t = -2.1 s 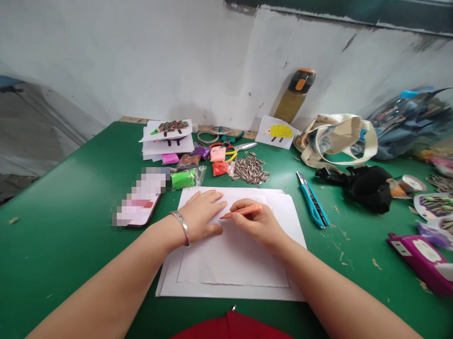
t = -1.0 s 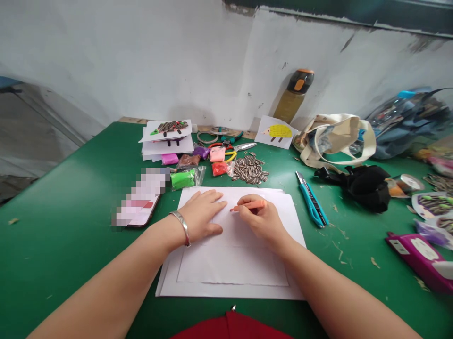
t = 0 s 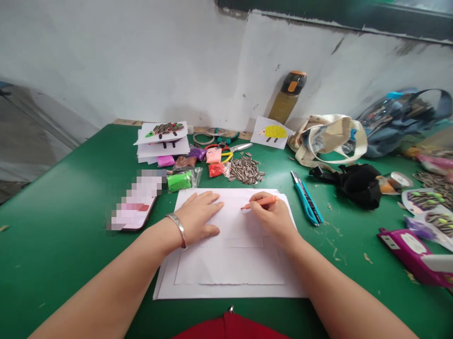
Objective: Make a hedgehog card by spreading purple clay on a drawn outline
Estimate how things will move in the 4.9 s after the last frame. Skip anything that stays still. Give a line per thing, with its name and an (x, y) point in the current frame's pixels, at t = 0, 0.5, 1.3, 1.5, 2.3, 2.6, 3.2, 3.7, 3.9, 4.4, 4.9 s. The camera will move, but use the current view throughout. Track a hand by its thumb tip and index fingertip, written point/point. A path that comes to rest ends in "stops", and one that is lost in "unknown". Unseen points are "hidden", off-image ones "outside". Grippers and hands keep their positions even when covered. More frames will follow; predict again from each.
orange pen: (260, 202) (267, 202) (275, 202) (276, 204) (247, 217) (244, 217) (243, 217) (242, 218) (241, 217) (244, 213) (254, 207)
right hand: (253, 204)/(250, 210) (260, 204)/(255, 210) (268, 205)/(266, 211) (269, 207)/(268, 214) (235, 219)/(232, 220) (234, 219)/(231, 219) (233, 219)/(230, 221) (231, 219)/(229, 223) (232, 218)/(230, 223) (235, 212)/(233, 217) (247, 205)/(244, 210)

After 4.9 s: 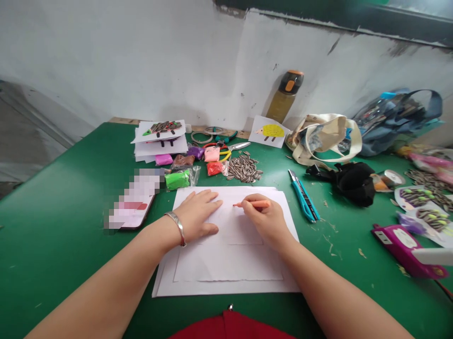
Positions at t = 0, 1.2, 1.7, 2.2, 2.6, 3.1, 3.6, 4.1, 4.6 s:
orange pen: (252, 204) (273, 201) (272, 201) (242, 216) (240, 216) (248, 216) (262, 211) (271, 204) (274, 201)
right hand: (246, 203)/(243, 208) (267, 203)/(265, 210) (262, 201)/(261, 210) (231, 217)/(230, 217) (231, 218)/(227, 219) (243, 221)/(237, 224) (257, 216)/(256, 221) (266, 209)/(265, 214) (268, 202)/(270, 209)

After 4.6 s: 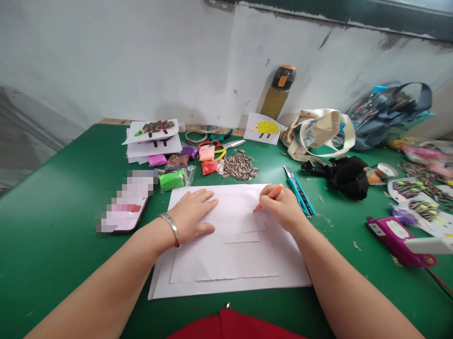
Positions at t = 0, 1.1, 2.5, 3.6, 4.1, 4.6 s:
orange pen: (269, 198) (245, 217) (232, 229) (262, 201) (264, 207) (273, 198)
right hand: (263, 200)/(265, 206) (235, 214)/(231, 213) (223, 225)/(220, 226) (249, 199)/(246, 198) (255, 205)/(251, 206) (265, 193)/(259, 200)

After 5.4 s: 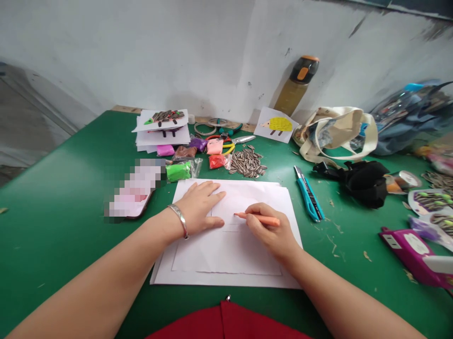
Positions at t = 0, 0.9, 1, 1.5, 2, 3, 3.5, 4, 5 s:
orange pen: (258, 218) (261, 216) (261, 216) (262, 217) (260, 220) (278, 207) (282, 211) (277, 213) (278, 214)
right hand: (250, 216)/(247, 219) (252, 215)/(250, 219) (252, 215)/(250, 220) (253, 216)/(250, 220) (251, 218)/(250, 222) (269, 204)/(266, 211) (273, 209)/(269, 213) (269, 211)/(266, 216) (269, 216)/(268, 220)

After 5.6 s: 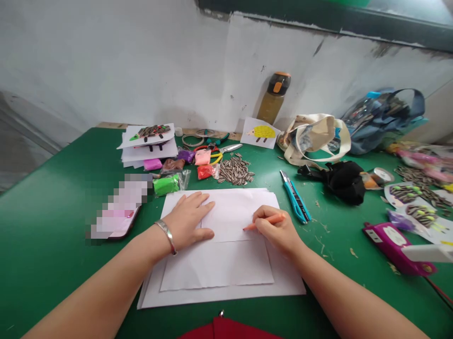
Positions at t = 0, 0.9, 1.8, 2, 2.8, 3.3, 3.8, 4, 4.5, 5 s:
orange pen: (265, 222) (264, 217) (265, 219) (263, 218) (265, 215) (279, 195) (266, 190) (264, 191) (260, 192) (260, 192)
left hand: (211, 232)/(215, 205) (212, 232)/(214, 205) (211, 232)/(214, 205) (211, 232)/(214, 205) (211, 236)/(214, 205) (211, 234)/(215, 206) (210, 233)/(216, 206) (212, 233)/(216, 206) (211, 235)/(216, 206) (211, 223)/(216, 209)
right hand: (258, 222)/(257, 227) (256, 215)/(257, 222) (256, 218)/(257, 224) (255, 217)/(256, 224) (257, 210)/(254, 215) (269, 190)/(266, 180) (260, 205)/(258, 201) (262, 206)/(258, 203) (261, 206)/(251, 197) (254, 209)/(243, 204)

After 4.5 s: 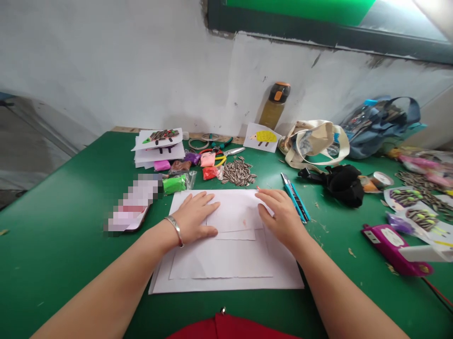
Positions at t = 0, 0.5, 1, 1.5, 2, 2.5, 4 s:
bag of dark purple clay: (193, 158) (193, 158) (193, 158) (193, 158) (193, 158) (200, 150) (227, 198)
left hand: (215, 232)/(220, 205) (215, 220)/(220, 207) (210, 189)/(213, 183) (209, 177)/(217, 165) (208, 164)/(209, 158) (198, 156)/(202, 149) (231, 200)/(230, 192)
right hand: (262, 205)/(253, 197) (256, 208)/(245, 204) (257, 205)/(250, 205) (256, 205)/(250, 206) (256, 207)/(249, 205) (256, 207)/(248, 207) (245, 199)/(243, 203)

